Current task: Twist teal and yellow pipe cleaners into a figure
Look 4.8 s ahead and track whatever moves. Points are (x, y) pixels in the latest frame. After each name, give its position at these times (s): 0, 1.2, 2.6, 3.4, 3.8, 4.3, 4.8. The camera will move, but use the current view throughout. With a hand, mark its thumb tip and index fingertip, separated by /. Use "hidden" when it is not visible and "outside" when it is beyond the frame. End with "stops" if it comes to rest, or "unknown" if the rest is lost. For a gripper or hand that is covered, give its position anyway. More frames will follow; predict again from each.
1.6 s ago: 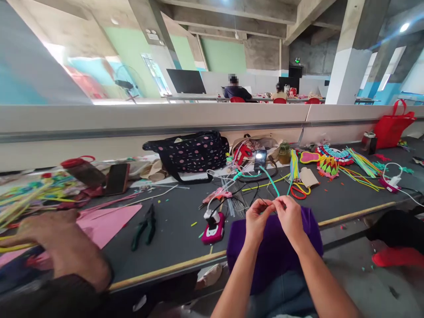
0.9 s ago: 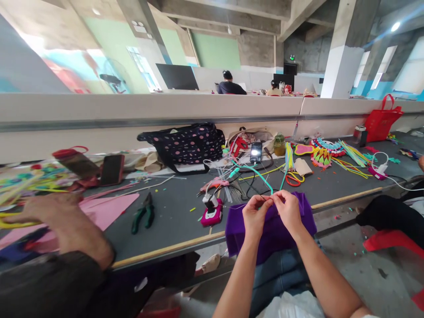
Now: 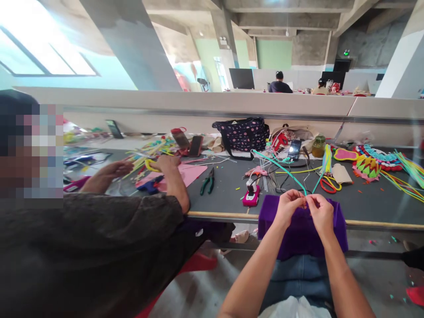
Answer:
left hand: (307, 200)/(303, 199) (296, 164)/(296, 161) (299, 169)/(297, 169) (293, 165)/(290, 166) stops
right hand: (309, 197)/(306, 200) (298, 163)/(298, 167) (303, 161)/(303, 163) (301, 161)/(299, 165) stops

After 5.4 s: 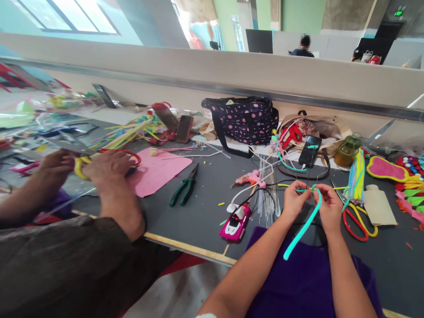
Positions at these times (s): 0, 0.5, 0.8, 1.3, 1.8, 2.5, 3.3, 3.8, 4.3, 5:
left hand: (313, 191)/(306, 190) (310, 191)/(310, 191) (309, 193)/(311, 192) (310, 195)/(312, 194) (311, 192)/(307, 191) (311, 192)/(305, 191) (313, 194)/(309, 191) (311, 187)/(307, 180) (316, 196)/(319, 191) (312, 196)/(318, 194)
right hand: (315, 192)/(316, 188) (321, 186)/(318, 195) (319, 187)/(313, 193) (315, 193)/(314, 194) (311, 193)/(312, 196) (314, 194)/(313, 194) (317, 194)/(316, 195) (321, 193)/(321, 193) (322, 195)/(320, 196) (319, 197)/(316, 196)

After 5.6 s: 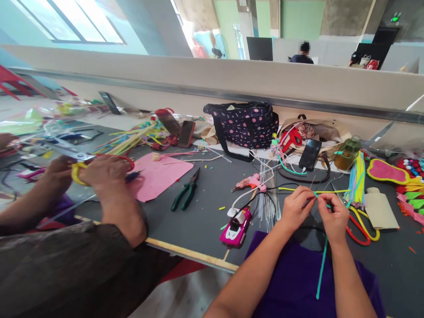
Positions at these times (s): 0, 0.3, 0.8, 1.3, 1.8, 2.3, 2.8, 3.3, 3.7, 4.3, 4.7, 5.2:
left hand: (314, 200)/(316, 199) (313, 201)/(317, 198) (319, 198)/(310, 190) (314, 195)/(312, 198) (314, 197)/(311, 199) (314, 194)/(311, 196) (314, 197)/(311, 202) (319, 203)/(319, 202) (318, 201)/(317, 201) stops
right hand: (320, 199)/(319, 200) (320, 200)/(318, 201) (323, 199)/(322, 201) (318, 201)/(316, 200) (320, 202)/(317, 201) (320, 202)/(318, 202) (321, 204)/(319, 198) (326, 201)/(333, 197) (328, 199)/(332, 197) (324, 198)/(326, 194) (321, 197)/(323, 195) (322, 196)/(322, 197)

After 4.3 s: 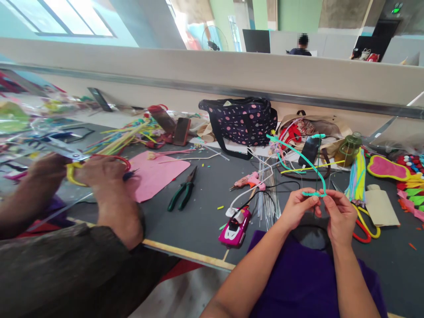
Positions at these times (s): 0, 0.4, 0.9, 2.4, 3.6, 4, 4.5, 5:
left hand: (320, 199)/(320, 200) (319, 198)/(319, 200) (319, 197)/(317, 197) (318, 196)/(314, 192) (315, 192)/(311, 187) (319, 197)/(312, 186) (320, 199)/(314, 192) (321, 200)/(315, 199)
right hand: (325, 197)/(326, 193) (322, 196)/(323, 193) (323, 195)/(322, 195) (322, 194)/(320, 194) (328, 194)/(327, 193) (319, 197)/(316, 189) (321, 197)/(316, 193) (320, 198)/(318, 197)

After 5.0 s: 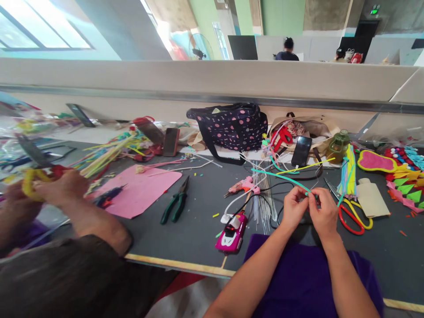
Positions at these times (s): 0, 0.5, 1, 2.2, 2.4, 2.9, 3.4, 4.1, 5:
left hand: (313, 197)/(307, 197) (318, 201)/(312, 199) (317, 199)/(312, 197) (318, 200)/(312, 200) (316, 199)/(310, 198) (308, 192)/(302, 191) (310, 193)/(304, 191) (308, 193)/(306, 187) (311, 194)/(308, 191)
right hand: (312, 196)/(310, 195) (319, 192)/(320, 192) (326, 190)/(327, 192) (325, 191)/(327, 193) (326, 190)/(329, 187) (324, 189)/(323, 188) (316, 192)/(316, 187) (315, 190)/(314, 192) (323, 191)/(321, 189)

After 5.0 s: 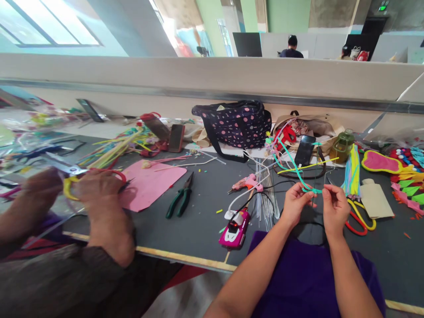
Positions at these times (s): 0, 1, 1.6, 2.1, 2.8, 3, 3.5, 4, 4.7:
left hand: (314, 193)/(311, 190) (311, 191)/(309, 189) (311, 193)/(307, 193) (298, 184)/(297, 183) (307, 187)/(306, 188) stops
right hand: (327, 190)/(325, 188) (319, 190)/(319, 191) (318, 190)/(318, 191) (321, 189)/(321, 191) (322, 188)/(319, 190) (324, 187)/(319, 189) (317, 190)/(317, 187) stops

